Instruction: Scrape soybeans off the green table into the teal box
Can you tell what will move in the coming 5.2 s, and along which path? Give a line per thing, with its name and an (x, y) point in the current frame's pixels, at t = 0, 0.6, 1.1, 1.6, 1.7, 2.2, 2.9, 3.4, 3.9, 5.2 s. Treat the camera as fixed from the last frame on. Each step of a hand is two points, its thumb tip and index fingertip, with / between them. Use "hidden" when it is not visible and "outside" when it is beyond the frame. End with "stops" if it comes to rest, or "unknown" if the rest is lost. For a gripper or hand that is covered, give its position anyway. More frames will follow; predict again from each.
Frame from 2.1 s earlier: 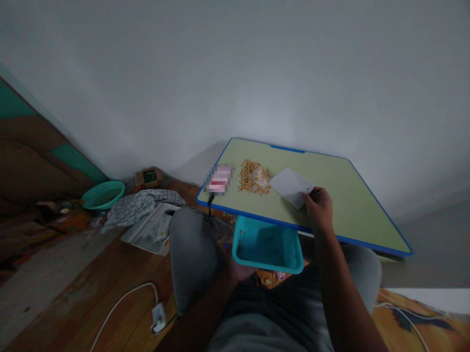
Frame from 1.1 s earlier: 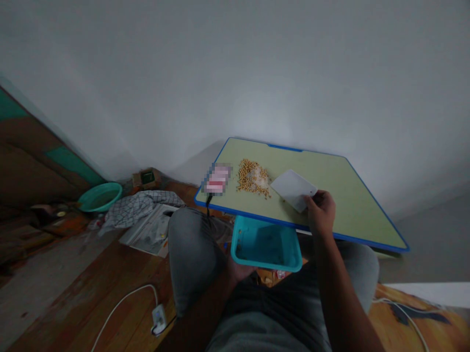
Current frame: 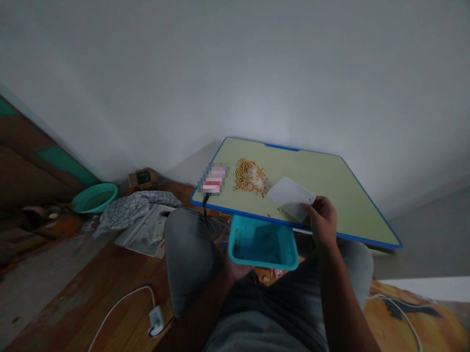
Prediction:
white plastic scraper: (291, 198) (283, 205) (282, 206) (266, 202) (261, 205) (281, 190) (260, 167) (255, 174) (254, 175) (275, 195)
teal rectangular plastic box: (262, 243) (262, 243) (260, 242) (250, 236) (250, 236) (250, 235) (250, 235) (251, 236) stops
pile of soybeans: (250, 177) (250, 177) (250, 177) (250, 177) (250, 177) (249, 175) (246, 179) (242, 182) (241, 187) (251, 172)
left hand: (241, 236)/(261, 234) (242, 238)/(261, 234) (237, 233)/(259, 232) (225, 228)/(247, 225) (226, 228)/(248, 222) (226, 229)/(247, 226) (230, 232)/(248, 228) (229, 231)/(250, 227) (228, 229)/(249, 226) (231, 233)/(251, 230)
right hand: (303, 204)/(310, 201) (297, 208)/(303, 205) (296, 207)/(301, 205) (280, 204)/(285, 201) (277, 206)/(281, 203) (290, 198)/(298, 198) (271, 172)/(277, 169) (266, 176)/(271, 174) (265, 176)/(270, 174) (289, 199)/(294, 196)

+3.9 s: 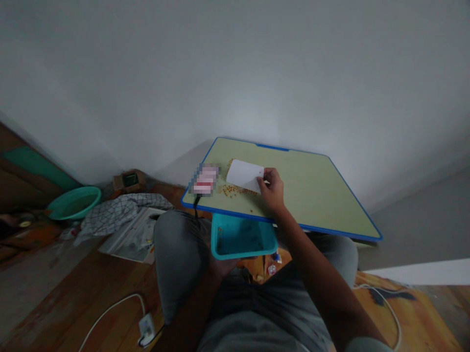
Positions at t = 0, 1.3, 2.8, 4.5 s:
white plastic scraper: (245, 176) (266, 195) (262, 201) (234, 191)
pile of soybeans: (232, 189) (246, 173) stops
right hand: (256, 177)/(261, 175) (280, 198)/(285, 195) (277, 201)/(282, 198) (249, 192)/(254, 188)

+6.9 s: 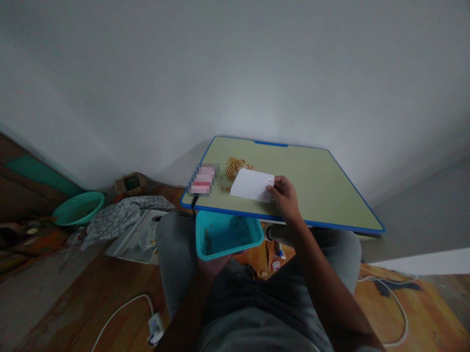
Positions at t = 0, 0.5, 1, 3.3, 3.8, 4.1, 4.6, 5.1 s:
white plastic scraper: (253, 185) (276, 182) stops
teal rectangular plastic box: (228, 234) (235, 237) (238, 238) hidden hidden hidden (243, 240) (243, 240)
left hand: (204, 229)/(226, 219) (222, 231)/(236, 221) (221, 234)/(240, 227) unknown
right hand: (266, 187)/(271, 184) (288, 188)/(295, 186) (286, 189)/(292, 187) stops

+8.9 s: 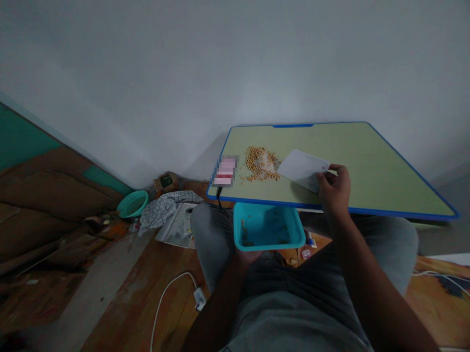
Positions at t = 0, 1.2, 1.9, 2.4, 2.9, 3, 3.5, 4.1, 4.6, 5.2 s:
white plastic scraper: (303, 169) (300, 172) (296, 174) (286, 183) (299, 172) (315, 170) (321, 191) (306, 192) (284, 182) (274, 183)
teal rectangular plastic box: (268, 227) (279, 226) (288, 225) (288, 226) (288, 226) (287, 227) (285, 226) (270, 224) (265, 223) (266, 224)
left hand: (247, 220)/(265, 216) (261, 221)/(283, 219) (266, 223)/(289, 220) (265, 219)/(290, 218) (265, 219)/(289, 218) (263, 219)/(289, 219) (261, 218)/(285, 218) (246, 217)/(269, 213) (245, 216)/(263, 211) (243, 216)/(263, 211)
right hand: (316, 174)/(325, 169) (313, 175)/(323, 170) (309, 177)/(320, 172) (300, 182)/(309, 175) (315, 176)/(326, 173) (331, 177)/(342, 175) (336, 196)/(349, 194) (322, 194)/(331, 190) (296, 184)/(307, 179) (288, 183)/(294, 178)

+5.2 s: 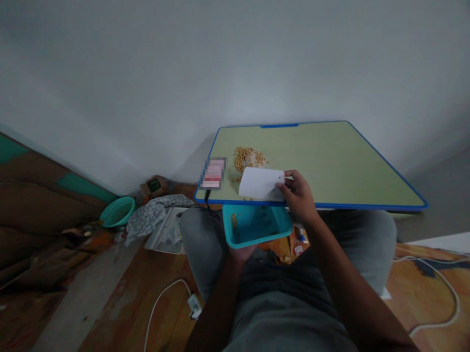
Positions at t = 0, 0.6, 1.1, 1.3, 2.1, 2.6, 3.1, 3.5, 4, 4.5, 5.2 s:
white plastic scraper: (262, 184) (262, 188) (266, 181) (267, 175) (291, 161) (286, 165) (285, 167) (286, 169) (283, 171) (291, 172) (289, 193)
teal rectangular plastic box: (256, 225) (255, 224) (256, 225) (256, 225) (258, 226) (261, 227) (262, 227) (262, 227) (266, 226) stops
left hand: (233, 218)/(254, 212) (233, 218)/(253, 209) (234, 220)/(255, 211) (235, 219)/(254, 209) (235, 221)/(254, 212) (238, 222)/(257, 212) (239, 220)/(259, 212) (237, 220)/(260, 214) (241, 221)/(264, 216) (248, 219)/(269, 217) (246, 219)/(271, 216)
right hand: (275, 184)/(281, 179) (274, 186)/(281, 180) (279, 180)/(284, 175) (281, 175)/(286, 169) (303, 164)/(310, 160) (299, 167)/(306, 162) (298, 168)/(304, 163) (299, 169)/(305, 165) (297, 172)/(303, 167) (304, 175)/(312, 170) (302, 191)/(309, 183)

